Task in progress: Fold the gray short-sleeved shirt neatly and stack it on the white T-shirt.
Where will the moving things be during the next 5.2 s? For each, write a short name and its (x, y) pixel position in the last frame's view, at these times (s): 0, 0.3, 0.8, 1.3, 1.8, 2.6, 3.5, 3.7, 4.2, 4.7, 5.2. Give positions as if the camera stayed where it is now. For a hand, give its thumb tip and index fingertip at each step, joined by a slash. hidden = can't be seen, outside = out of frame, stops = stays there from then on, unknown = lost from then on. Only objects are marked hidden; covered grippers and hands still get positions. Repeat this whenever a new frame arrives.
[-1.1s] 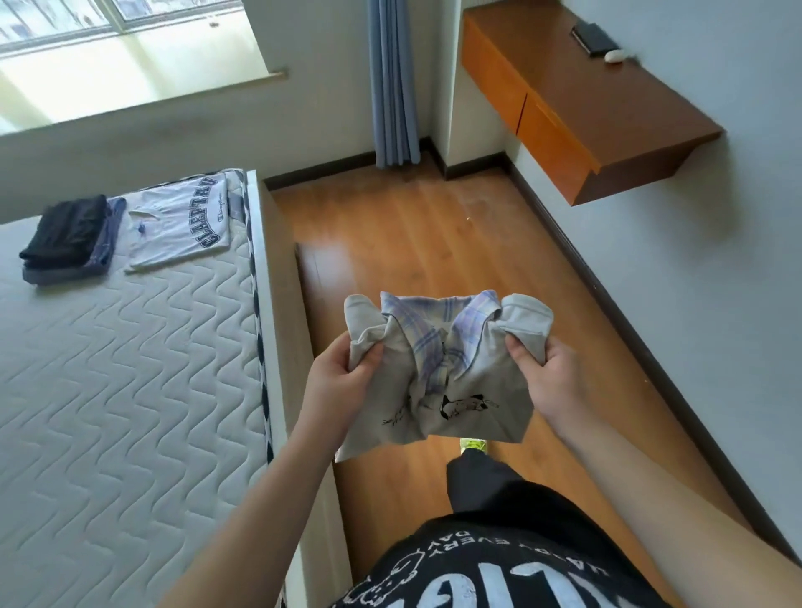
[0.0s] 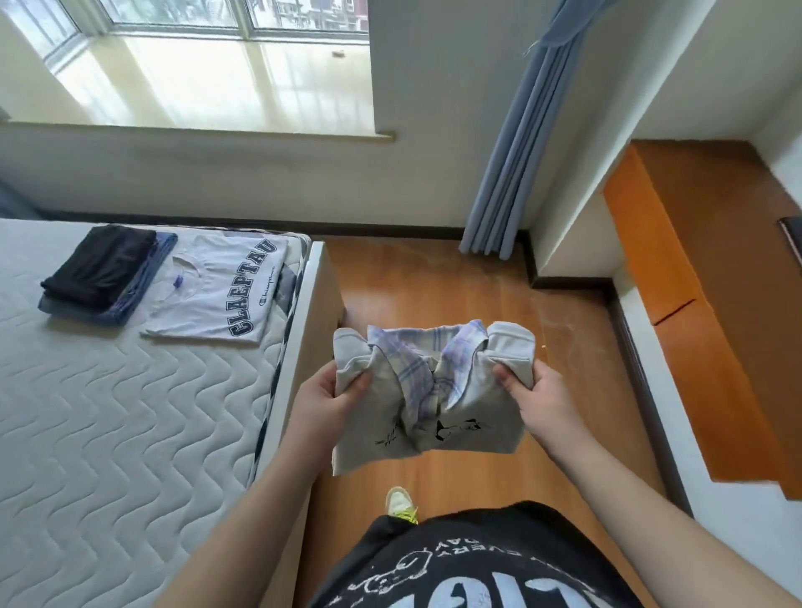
gray polo shirt with plaid collar: (432, 395) (405, 315) (377, 218) (286, 215) (237, 229) (211, 246) (228, 284) (215, 277) stops
left hand: (370, 374)/(371, 367) (351, 297)/(354, 294) (322, 229)/(326, 219) (240, 250)/(237, 244) (210, 269)/(204, 261) (176, 282)/(176, 283) (158, 317)/(167, 324) (149, 326)/(139, 321) (142, 322)/(149, 328) (202, 328)/(206, 337) (240, 332)/(241, 345)
right hand: (494, 363)/(494, 361) (459, 282)/(459, 285) (405, 181)/(403, 183) (297, 170)/(300, 177) (244, 189)/(247, 194) (213, 211)/(208, 214) (191, 249)/(201, 252) (194, 241)/(184, 241) (184, 243)/(185, 244) (228, 252)/(241, 239) (259, 252)/(272, 240)

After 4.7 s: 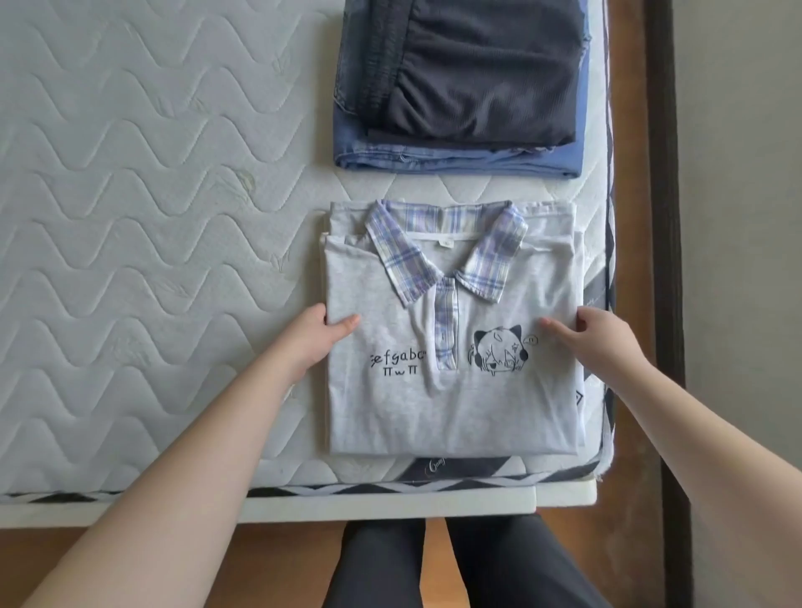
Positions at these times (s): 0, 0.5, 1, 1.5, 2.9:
left hand: (357, 318)/(349, 321) (355, 395)/(335, 395) (364, 395)/(336, 360) (432, 288)/(417, 241) (420, 457)/(411, 412)
right hand: (539, 318)/(579, 340) (544, 394)/(580, 422) (568, 401)/(591, 383) (482, 278)/(507, 235) (499, 458)/(513, 410)

